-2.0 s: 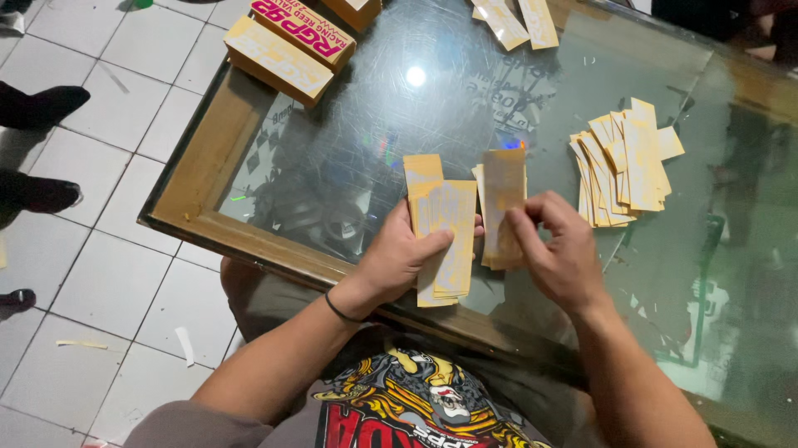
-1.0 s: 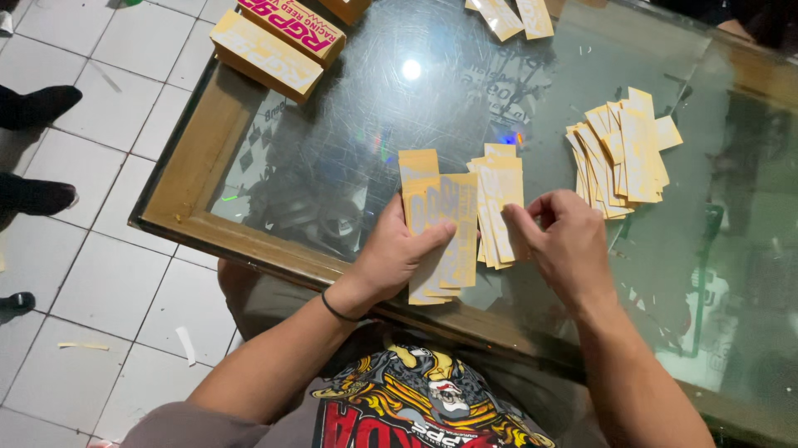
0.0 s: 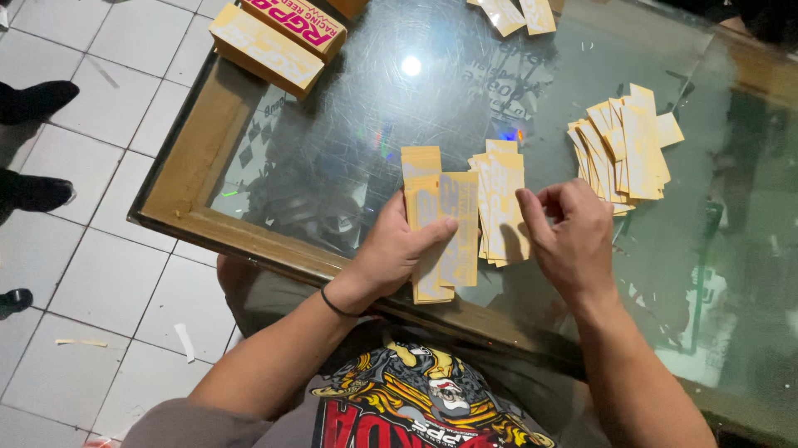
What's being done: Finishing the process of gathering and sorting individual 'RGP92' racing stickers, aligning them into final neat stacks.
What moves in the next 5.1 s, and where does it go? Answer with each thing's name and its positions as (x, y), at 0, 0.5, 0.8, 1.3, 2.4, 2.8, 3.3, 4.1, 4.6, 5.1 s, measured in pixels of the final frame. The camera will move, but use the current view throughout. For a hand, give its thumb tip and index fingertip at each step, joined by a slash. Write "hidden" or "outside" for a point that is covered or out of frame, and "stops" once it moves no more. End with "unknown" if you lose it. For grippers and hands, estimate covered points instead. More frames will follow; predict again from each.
yellow sticker: hidden (469, 222) (510, 191) (506, 170) hidden hidden hidden hidden hidden hidden
yellow sticker: hidden hidden hidden hidden hidden (457, 221) (573, 191) (503, 177) hidden hidden
yellow sticker: hidden hidden hidden hidden hidden hidden hidden (455, 223) (491, 200) (501, 198)
left hand: (457, 227)/(445, 204) (462, 226)/(447, 200) (458, 237)/(452, 192) (455, 231)/(443, 201) (460, 235)/(453, 198) (452, 216)/(438, 196) (437, 230)/(439, 199) (449, 215)/(436, 189) (446, 234)/(439, 186) (448, 222)/(434, 193)
right hand: (530, 196)/(536, 216) (474, 242)/(488, 242) (514, 205)/(537, 211) (480, 230)/(489, 230) (521, 198)/(528, 219) (458, 265)/(484, 244) (617, 191)/(609, 177) (468, 242)/(477, 233) (504, 212)/(507, 221) (503, 213)/(501, 223)

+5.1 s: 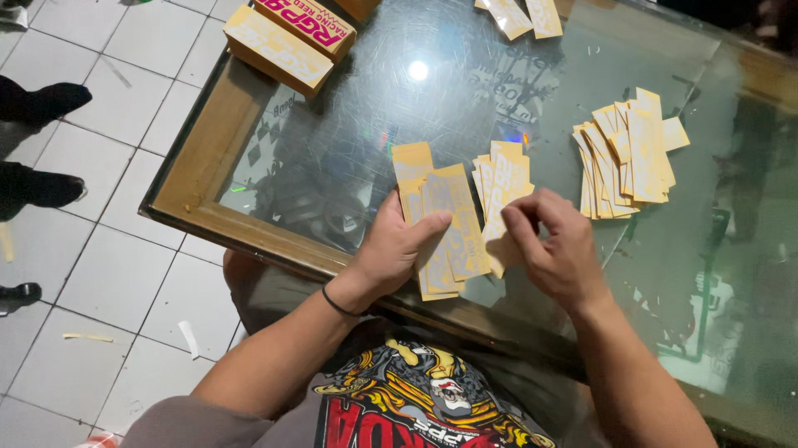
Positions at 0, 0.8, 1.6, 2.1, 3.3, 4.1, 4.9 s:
yellow sticker: hidden hidden (462, 224) (516, 194) hidden hidden hidden
left hand: (453, 223)/(440, 194) (453, 224)/(444, 199) (451, 223)/(442, 196) (456, 237)/(455, 195) (458, 226)/(445, 209) (456, 222)/(443, 208) (455, 236)/(451, 196)
right hand: (508, 214)/(506, 224) (519, 206)/(521, 220) (526, 202)/(547, 217) (518, 209)/(525, 236) (512, 212)/(538, 221) (518, 206)/(529, 232) (524, 205)/(525, 226)

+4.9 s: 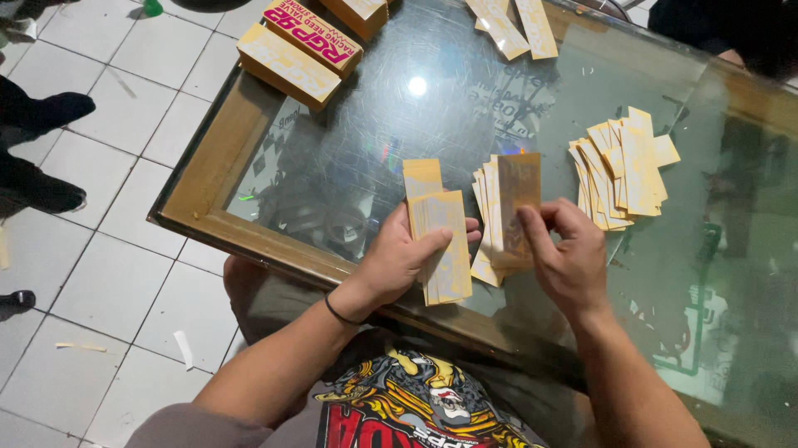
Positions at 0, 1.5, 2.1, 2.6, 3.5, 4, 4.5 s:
yellow sticker: hidden (475, 235) (508, 218) hidden hidden hidden hidden
yellow sticker: hidden hidden (462, 234) (513, 212) hidden hidden hidden
yellow sticker: hidden hidden hidden hidden hidden (459, 238) (487, 234)
left hand: (458, 244)/(453, 205) (469, 238)/(454, 219) (460, 234)/(447, 215) (453, 252)/(455, 210) (456, 246)/(453, 207) (463, 232)/(454, 216) (452, 248)/(450, 226)
right hand: (524, 215)/(524, 235) (478, 253)/(497, 241) (516, 223)/(534, 240) (512, 226)/(522, 247) (518, 222)/(524, 239) (521, 217)/(536, 227) (492, 241)/(500, 245)

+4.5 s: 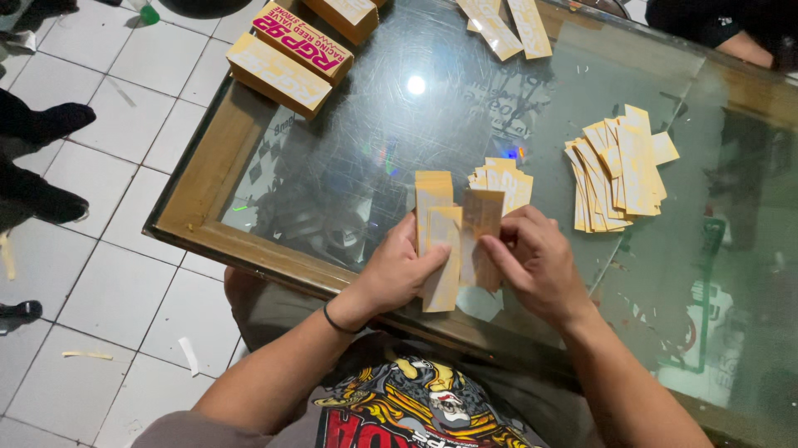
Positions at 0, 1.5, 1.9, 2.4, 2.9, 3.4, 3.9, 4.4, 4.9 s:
yellow sticker: hidden hidden (461, 242) (512, 217) (506, 193) hidden hidden hidden hidden
yellow sticker: hidden hidden hidden hidden (474, 238) (509, 218) (505, 195) hidden hidden
yellow sticker: hidden hidden hidden hidden hidden hidden (468, 240) (505, 219) hidden
left hand: (447, 253)/(445, 230) (457, 256)/(457, 231) (457, 244)/(452, 223) (459, 260)/(459, 230) (464, 269)/(462, 237) (458, 253)/(453, 228) (459, 265)/(455, 236) (453, 250)/(446, 228) (453, 261)/(457, 232)
right hand: (486, 246)/(495, 250) (518, 220)/(531, 242) (490, 242)/(498, 232) (525, 216)/(532, 239) (481, 248)/(490, 253) (521, 219)/(527, 235) (474, 250)/(489, 256) (515, 221)/(526, 237) (505, 229)/(511, 248)

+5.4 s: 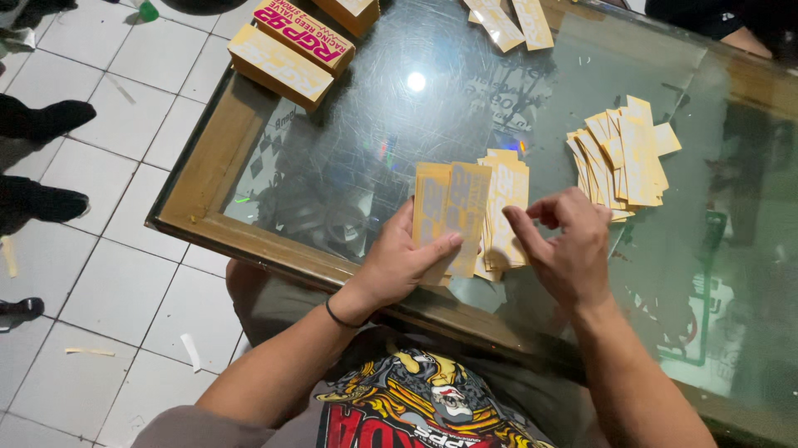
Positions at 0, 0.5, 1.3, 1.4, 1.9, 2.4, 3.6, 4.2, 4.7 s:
yellow sticker: (466, 220) (518, 207) hidden hidden hidden hidden hidden hidden hidden
yellow sticker: hidden hidden (512, 216) (513, 216) (508, 187) hidden hidden hidden hidden
yellow sticker: hidden hidden hidden hidden (470, 230) (517, 210) hidden hidden hidden
yellow sticker: hidden hidden hidden hidden hidden hidden (510, 212) (510, 183) hidden
yellow sticker: hidden hidden hidden hidden hidden hidden hidden (473, 226) (508, 209)
right hand: (508, 210)/(530, 229) (523, 211)/(536, 235) (523, 214)/(528, 236) (521, 214)/(535, 234) (485, 233)/(502, 229) (524, 208)/(534, 232) (508, 214)/(532, 235) (467, 248)/(485, 235) (518, 214)/(528, 229)

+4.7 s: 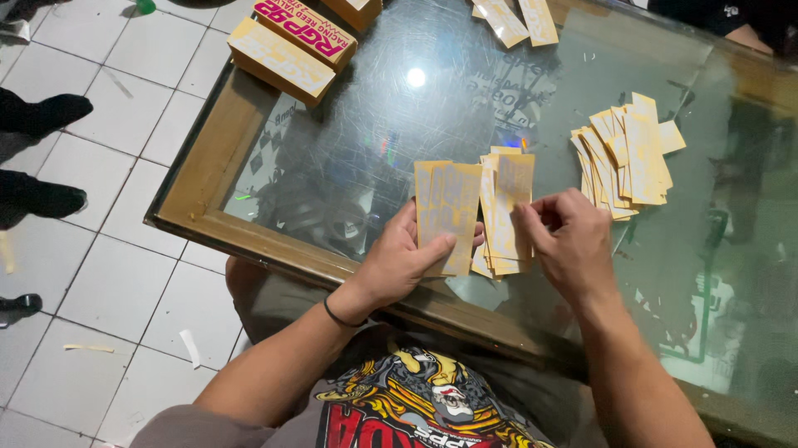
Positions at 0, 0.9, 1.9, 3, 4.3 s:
left hand: (462, 243)/(459, 219) (456, 248)/(462, 217) (456, 237)/(461, 216) (461, 235)/(474, 236) (443, 245)/(470, 226)

